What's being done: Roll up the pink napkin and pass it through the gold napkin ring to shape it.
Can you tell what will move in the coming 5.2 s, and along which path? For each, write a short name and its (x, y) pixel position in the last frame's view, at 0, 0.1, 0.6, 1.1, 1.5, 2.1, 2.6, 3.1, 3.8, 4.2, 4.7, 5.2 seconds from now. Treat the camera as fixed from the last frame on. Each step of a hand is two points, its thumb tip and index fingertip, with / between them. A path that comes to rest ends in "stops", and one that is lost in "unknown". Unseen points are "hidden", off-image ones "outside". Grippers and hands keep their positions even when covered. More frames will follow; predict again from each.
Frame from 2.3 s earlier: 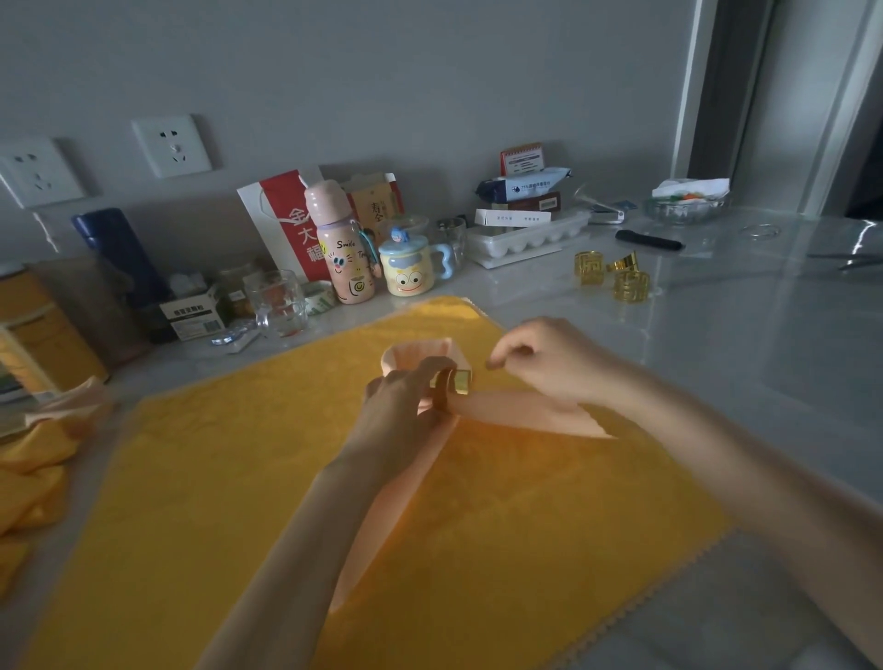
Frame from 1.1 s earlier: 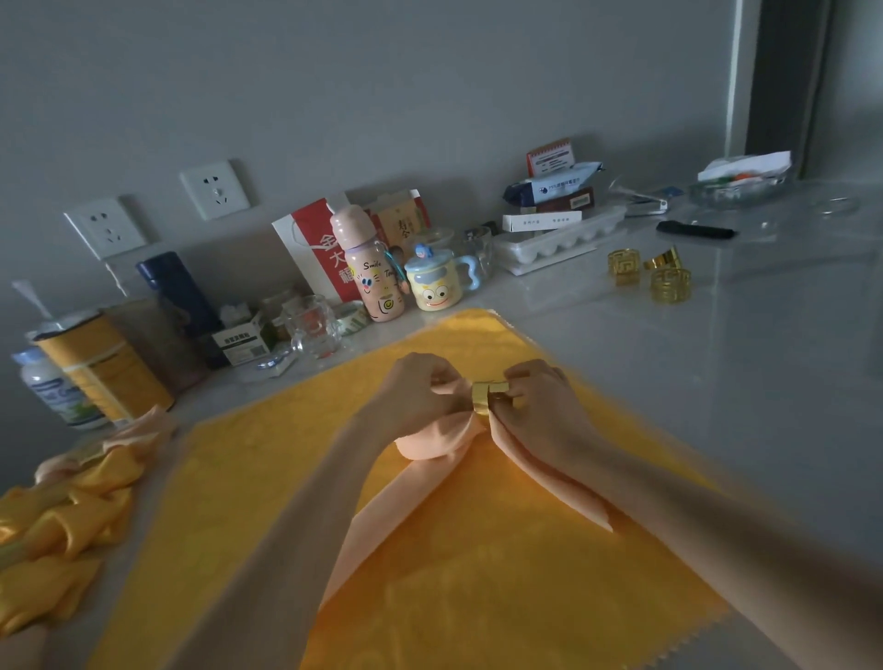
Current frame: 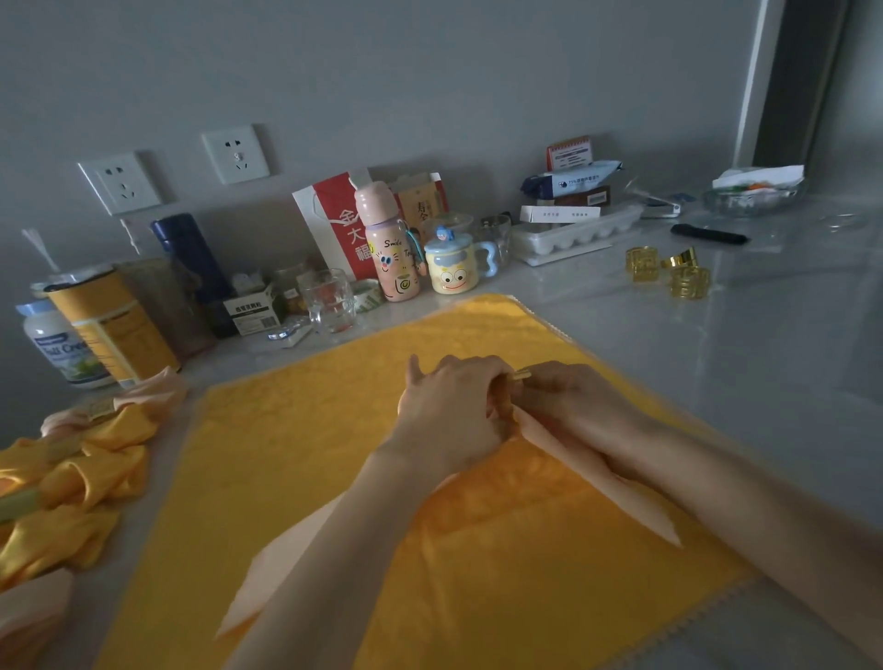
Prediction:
rolled pink napkin: (531, 428) (523, 436) (498, 410) (506, 400) (508, 403) (498, 410) (521, 383) (522, 360) (499, 391) (499, 380) (512, 394) (515, 400)
gold napkin ring: (508, 390) (498, 396) (483, 374) (499, 370) (503, 369) (509, 376) (506, 360) (510, 334) (499, 350) (522, 338) (511, 345) (514, 355)
left hand: (517, 409)/(516, 369) (510, 404)/(511, 365) (472, 392)/(481, 352) (466, 369)/(439, 393) (449, 375)/(453, 387) (453, 381)/(463, 399) (473, 381)/(469, 368) (451, 340)/(472, 339) (495, 384)/(502, 402) (549, 381)/(538, 358) (520, 347)/(508, 354) (513, 380)/(507, 360)
right hand: (502, 391)/(504, 417) (505, 381)/(511, 394) (525, 348)/(506, 376) (533, 351)/(504, 359) (525, 372)/(497, 368) (534, 373)/(545, 332) (535, 362)/(525, 371) (537, 336)/(511, 347) (522, 361)/(514, 349) (542, 343)/(526, 333) (543, 334)/(506, 330) (549, 323)/(531, 342)

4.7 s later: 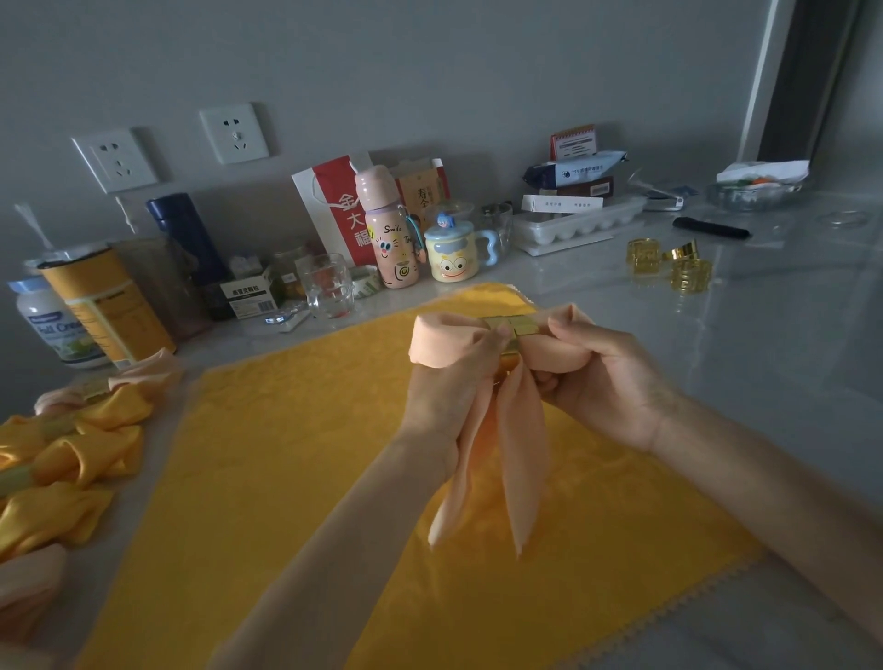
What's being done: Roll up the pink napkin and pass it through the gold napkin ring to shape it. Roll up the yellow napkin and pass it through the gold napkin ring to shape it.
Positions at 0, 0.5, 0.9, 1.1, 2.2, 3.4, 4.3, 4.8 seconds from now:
rolled pink napkin: (510, 380) (513, 385) (501, 368) (491, 373) (560, 279) (577, 270) (572, 277) (572, 277)
gold napkin ring: (510, 332) (513, 341) (494, 330) (494, 337) (567, 248) (564, 255) stops
yellow satin napkin: (476, 483) (476, 483) (476, 483) (476, 483) (476, 483) (476, 483) (351, 606) (380, 593)
left hand: (519, 333)/(507, 340) (512, 365)/(506, 346) (501, 346)/(509, 356) (500, 350)/(498, 349) (557, 256)/(551, 255) (625, 402)/(526, 354) (605, 480)/(590, 466) unknown
right hand: (543, 321)/(505, 317) (549, 310)/(530, 329) (507, 361)/(500, 372) (524, 382)/(516, 382) (571, 259)/(576, 277) (645, 291)/(639, 274) (664, 395)/(591, 364) unknown

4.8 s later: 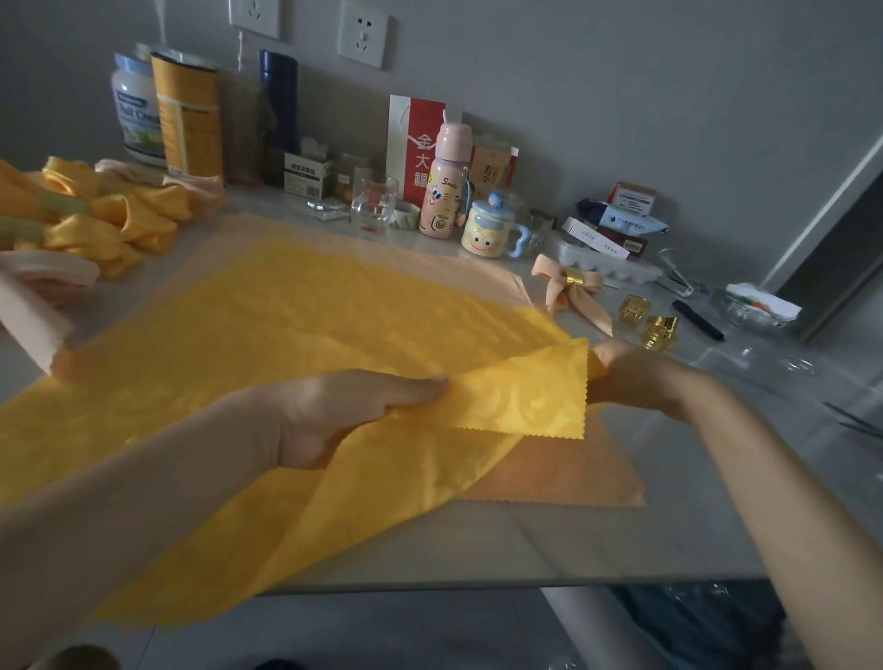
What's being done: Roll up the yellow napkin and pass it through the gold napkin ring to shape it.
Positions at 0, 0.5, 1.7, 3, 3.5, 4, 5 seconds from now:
yellow satin napkin: (334, 377) (347, 398) (396, 387) (396, 374) (394, 357) (405, 361) (386, 368)

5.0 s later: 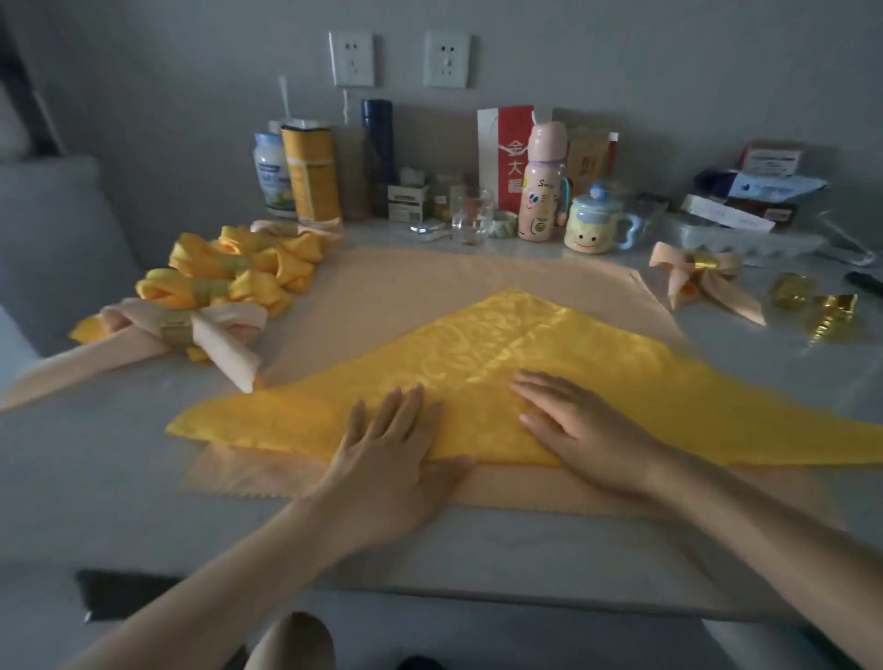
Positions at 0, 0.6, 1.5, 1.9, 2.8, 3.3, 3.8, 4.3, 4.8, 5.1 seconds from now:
yellow satin napkin: (504, 380) (480, 384) (474, 365) (484, 392) (513, 399) (513, 397) (517, 412) (502, 416) stops
left hand: (473, 460)/(445, 381) (237, 426)/(238, 374) (195, 498)/(221, 408) (384, 334)/(384, 310) (487, 297)/(478, 299) (475, 296)/(488, 292) (470, 311)/(494, 313) (491, 309)/(497, 302) (489, 310)/(485, 306) (491, 303)/(491, 299)
right hand: (515, 409)/(499, 370) (507, 413)/(491, 373) (433, 410)/(416, 368) (485, 330)/(481, 316) (549, 305)/(569, 316) (573, 311)/(565, 312) (575, 310)/(557, 305) (513, 314)/(490, 302) (525, 314)/(520, 300) (533, 315)/(527, 296)

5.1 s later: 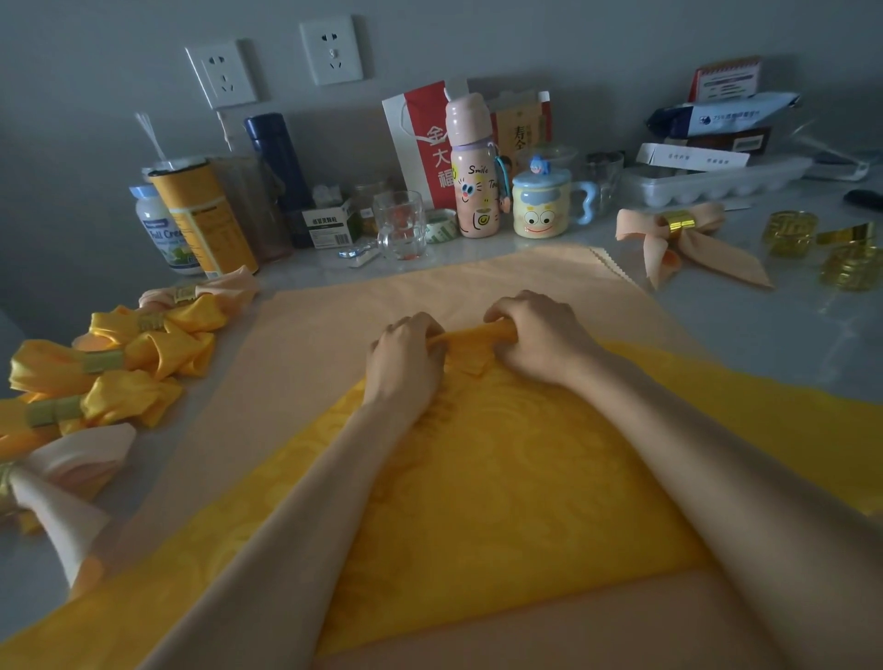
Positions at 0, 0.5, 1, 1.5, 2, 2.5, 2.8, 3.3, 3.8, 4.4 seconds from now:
yellow satin napkin: (483, 477) (482, 477) (484, 485) (494, 471) (478, 476) (480, 479) (484, 481) (483, 486) (500, 474) (500, 464)
left hand: (437, 339)/(438, 332) (450, 321)/(444, 342) (459, 354)/(447, 331) (459, 356)/(438, 328) (446, 337)/(446, 353) (440, 368)/(458, 343) (437, 371)/(454, 353) (463, 369)/(452, 347) (462, 372)/(448, 347) (425, 385)/(434, 372)
right hand: (494, 341)/(483, 317) (504, 346)/(486, 339) (475, 333)/(466, 330) (500, 332)/(506, 332) (512, 352)/(493, 350) (500, 360)/(492, 354) (508, 358)/(494, 352) (488, 355)/(481, 357) (509, 356)/(514, 334) (544, 371)/(532, 359)

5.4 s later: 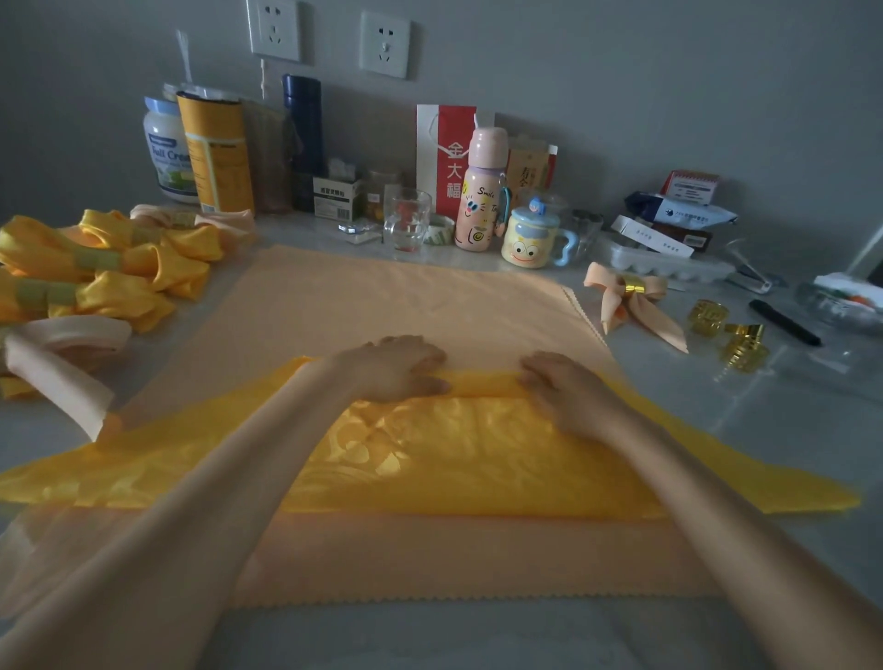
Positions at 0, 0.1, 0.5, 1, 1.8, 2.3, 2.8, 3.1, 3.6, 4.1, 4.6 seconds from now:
yellow satin napkin: (462, 449) (464, 444) (468, 439) (472, 447) (484, 439) (469, 433) (482, 432) (470, 433) (473, 429) (481, 431) (498, 446)
left hand: (451, 381)/(444, 357) (446, 388)/(444, 365) (434, 372)/(441, 361) (453, 380)/(437, 369) (447, 387)/(432, 367) (419, 384)/(421, 375) (463, 390)/(440, 394) (451, 395)/(448, 365) (443, 395)/(436, 362) (437, 407)/(446, 389) (485, 458)/(486, 400)
right hand: (519, 371)/(518, 358) (517, 368)/(511, 368) (517, 382)/(513, 374) (532, 412)/(523, 410) (551, 384)/(555, 363) (545, 399)/(534, 387) (573, 419)/(547, 409) (465, 381)/(460, 375) (518, 393)/(533, 365) (575, 417)/(572, 407) (589, 457)/(573, 433)

